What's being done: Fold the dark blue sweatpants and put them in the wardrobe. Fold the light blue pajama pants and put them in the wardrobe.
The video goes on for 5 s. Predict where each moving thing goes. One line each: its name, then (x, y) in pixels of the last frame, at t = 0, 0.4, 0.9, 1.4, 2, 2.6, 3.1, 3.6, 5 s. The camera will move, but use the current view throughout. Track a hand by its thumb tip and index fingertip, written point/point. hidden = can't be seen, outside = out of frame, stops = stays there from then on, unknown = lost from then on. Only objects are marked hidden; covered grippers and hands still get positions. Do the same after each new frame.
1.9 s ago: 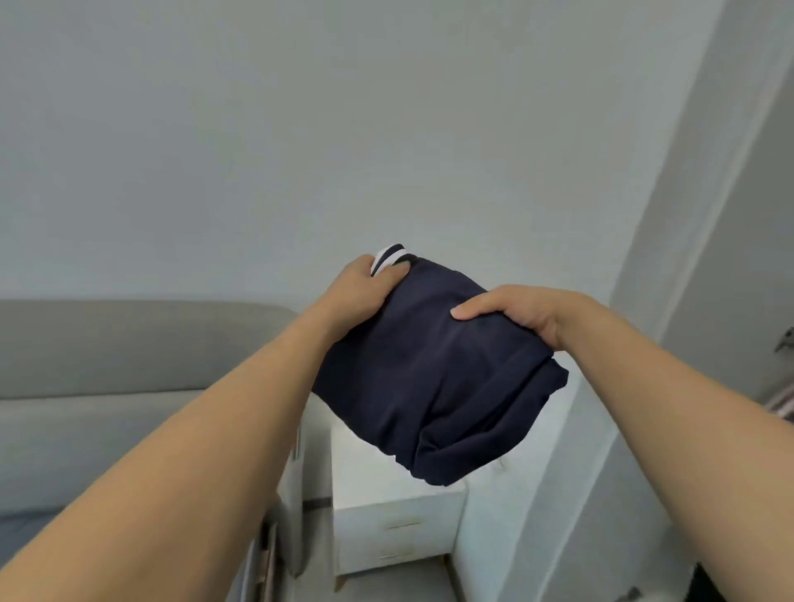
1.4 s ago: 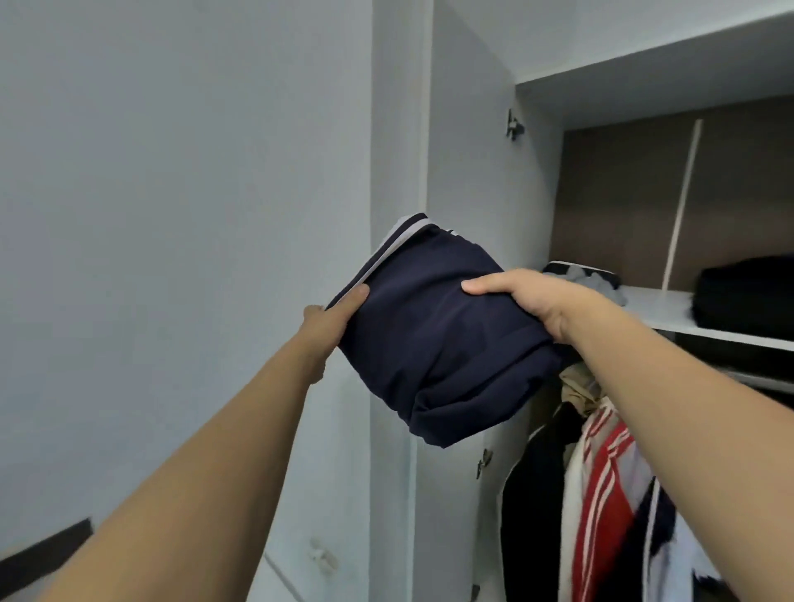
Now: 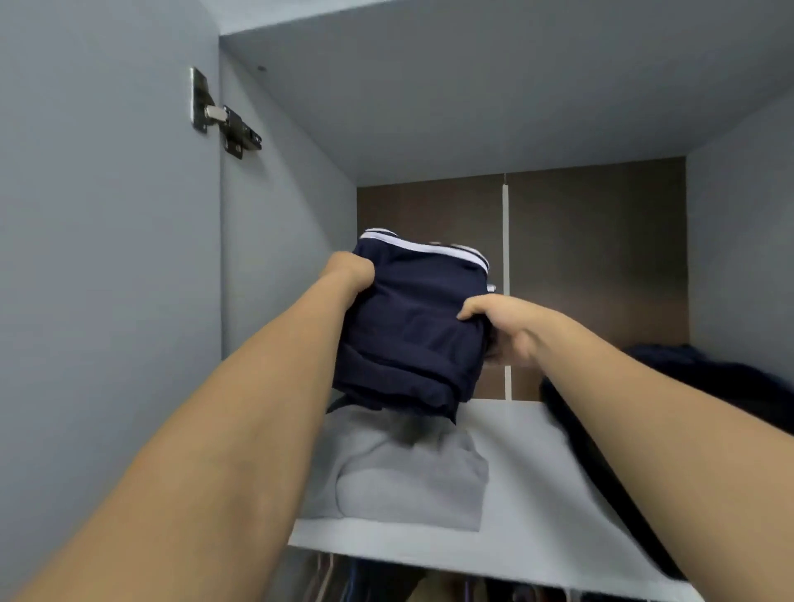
dark blue sweatpants with white stripes: (412, 325) (399, 329) (413, 365) (410, 379) (430, 373) (430, 373) (430, 373) hidden hidden
left hand: (360, 272)/(356, 268) (399, 294)/(401, 289) (419, 361)/(417, 348) (396, 370)/(388, 364) (451, 336)/(440, 318) (667, 353)/(656, 312) unknown
right hand: (457, 319)/(457, 322) (423, 348)/(422, 365) (450, 355)/(452, 359) (435, 379)/(440, 363) (503, 351)/(514, 325) (784, 386)/(789, 330) unknown

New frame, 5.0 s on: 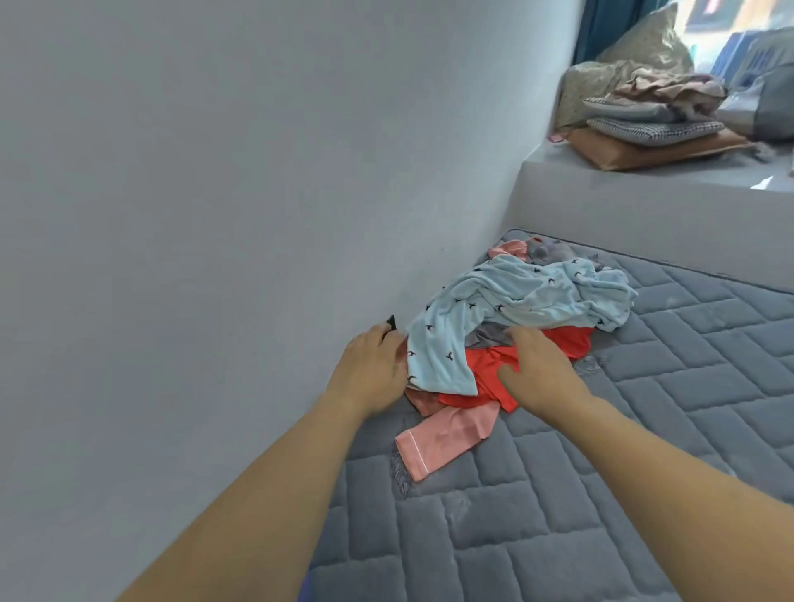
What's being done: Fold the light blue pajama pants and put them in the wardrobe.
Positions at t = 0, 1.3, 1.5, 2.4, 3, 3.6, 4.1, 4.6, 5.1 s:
light blue patterned pajama pants: (515, 293) (515, 293) (458, 333) (587, 516) (564, 463) (617, 501) (640, 559) (635, 585) outside
left hand: (400, 362)/(399, 332) (428, 398)/(428, 387) (427, 398)/(427, 391) outside (520, 531)/(517, 493) outside outside outside outside
right hand: (508, 368)/(508, 338) (469, 396)/(468, 380) (470, 394)/(469, 380) outside (590, 529)/(606, 532) outside outside (583, 501)/(584, 504) outside

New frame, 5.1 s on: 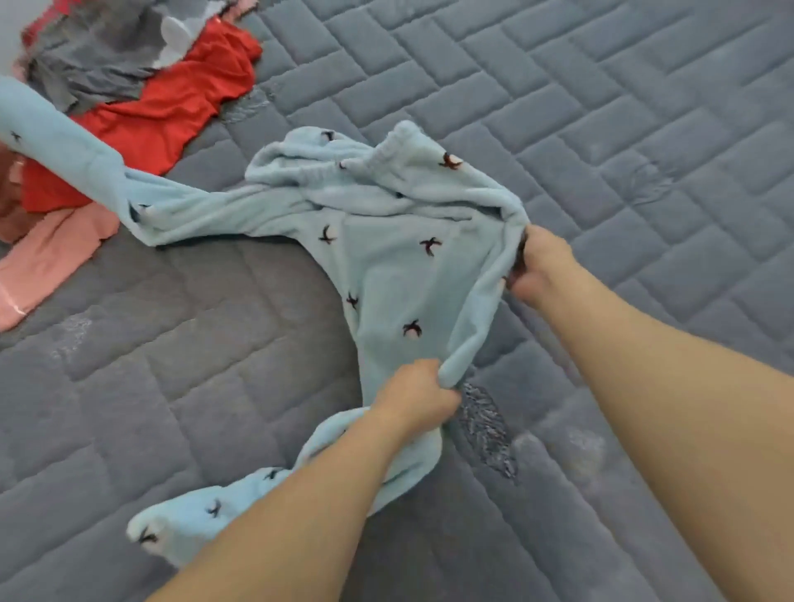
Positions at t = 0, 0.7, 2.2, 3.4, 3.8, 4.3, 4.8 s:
light blue patterned pajama pants: (391, 273) (727, 412) (780, 357) (717, 338) (734, 349) (720, 309) (719, 280)
left hand: (452, 395)/(449, 395) (732, 463)/(715, 459) (756, 244)/(741, 249) (684, 315)/(675, 294) (693, 341)/(683, 340) (407, 288)/(406, 262) (405, 298)/(389, 312)
right hand: (495, 228)/(488, 230) outside outside (725, 287)/(756, 261) (727, 286)/(747, 263) (569, 292)/(559, 280) (548, 246)/(547, 215)

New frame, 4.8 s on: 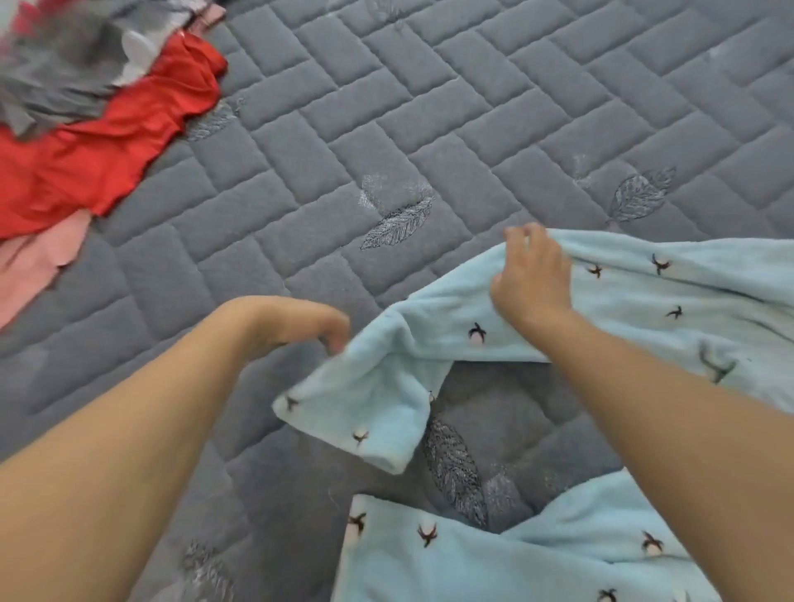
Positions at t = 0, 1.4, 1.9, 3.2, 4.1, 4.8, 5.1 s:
light blue patterned pajama pants: (689, 323) (587, 306) (673, 363) (719, 359) (692, 365) (724, 456) (703, 501)
left hand: (347, 338)/(337, 349) (250, 317)/(228, 290) (547, 320)/(532, 275) outside (671, 317)/(673, 280) outside/(413, 597) outside
right hand: (511, 275)/(511, 240) (409, 288)/(413, 250) (702, 367)/(732, 348) (751, 386)/(757, 349) (757, 379)/(763, 346) (578, 529)/(569, 474) (537, 551)/(518, 489)

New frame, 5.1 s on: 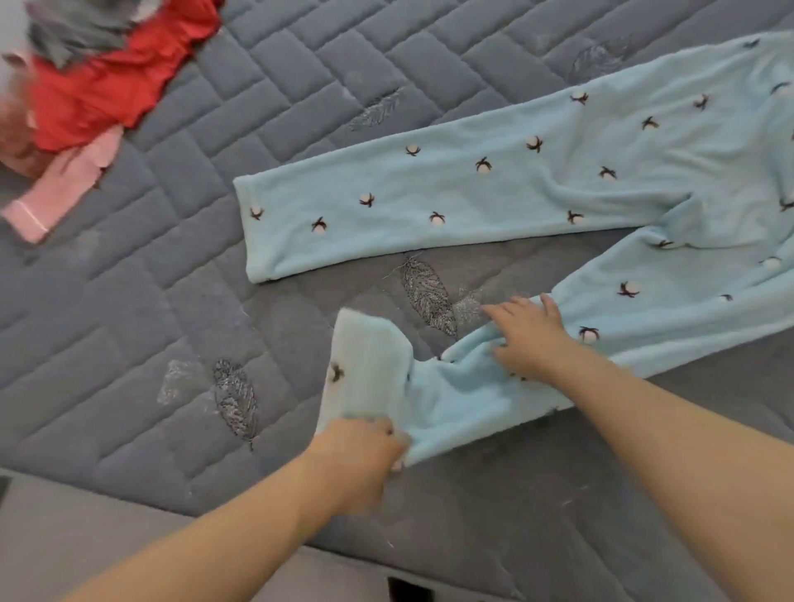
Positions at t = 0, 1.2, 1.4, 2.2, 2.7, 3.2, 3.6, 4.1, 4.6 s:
light blue patterned pajama pants: (614, 248) (581, 285) (592, 280) (676, 243) (638, 235) (677, 241) (621, 163) (557, 176) (543, 160)
left hand: (380, 465)/(385, 453) (686, 390)/(653, 355) (676, 378)/(661, 367) (651, 205)/(641, 213) (753, 242)/(726, 213) (742, 311)/(732, 318) (630, 47)/(607, 48) (609, 147)/(582, 117) (588, 190)/(576, 157)
right hand: (495, 340)/(481, 301) (758, 276)/(778, 301) (791, 256)/outside outside outside outside outside (713, 139)/(738, 111) (715, 139)/(743, 110)

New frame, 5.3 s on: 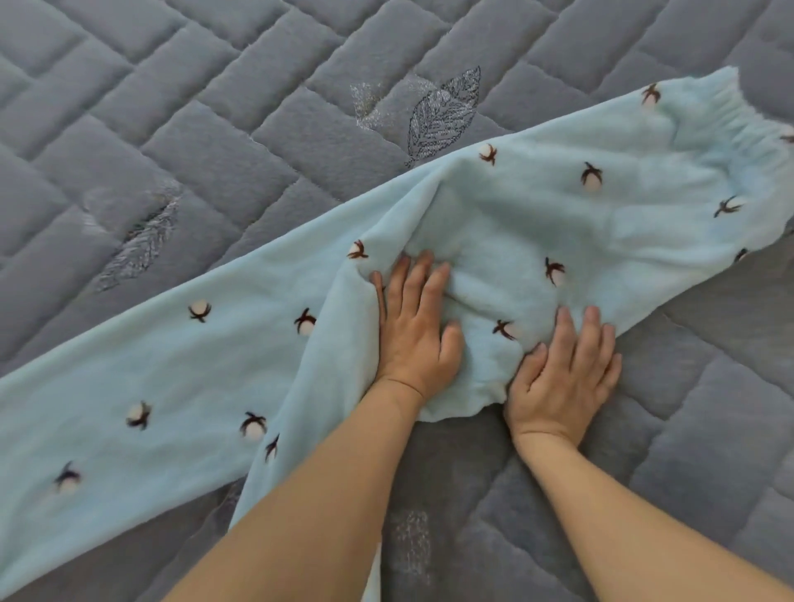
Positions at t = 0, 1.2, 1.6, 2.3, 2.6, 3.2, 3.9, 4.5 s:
light blue patterned pajama pants: (347, 335) (249, 382) (236, 366) (164, 388) (105, 436) outside (249, 415) (295, 384)
left hand: (448, 323)/(438, 266) outside outside outside outside outside (184, 184)/(185, 106) (114, 411)/(87, 384)
right hand: (542, 344)/(566, 311) (190, 314)/(220, 321) (184, 361)/(224, 314) (58, 462)/(110, 396) (40, 574)/(48, 524) outside (449, 331)/(435, 321) (187, 514)/(265, 520)

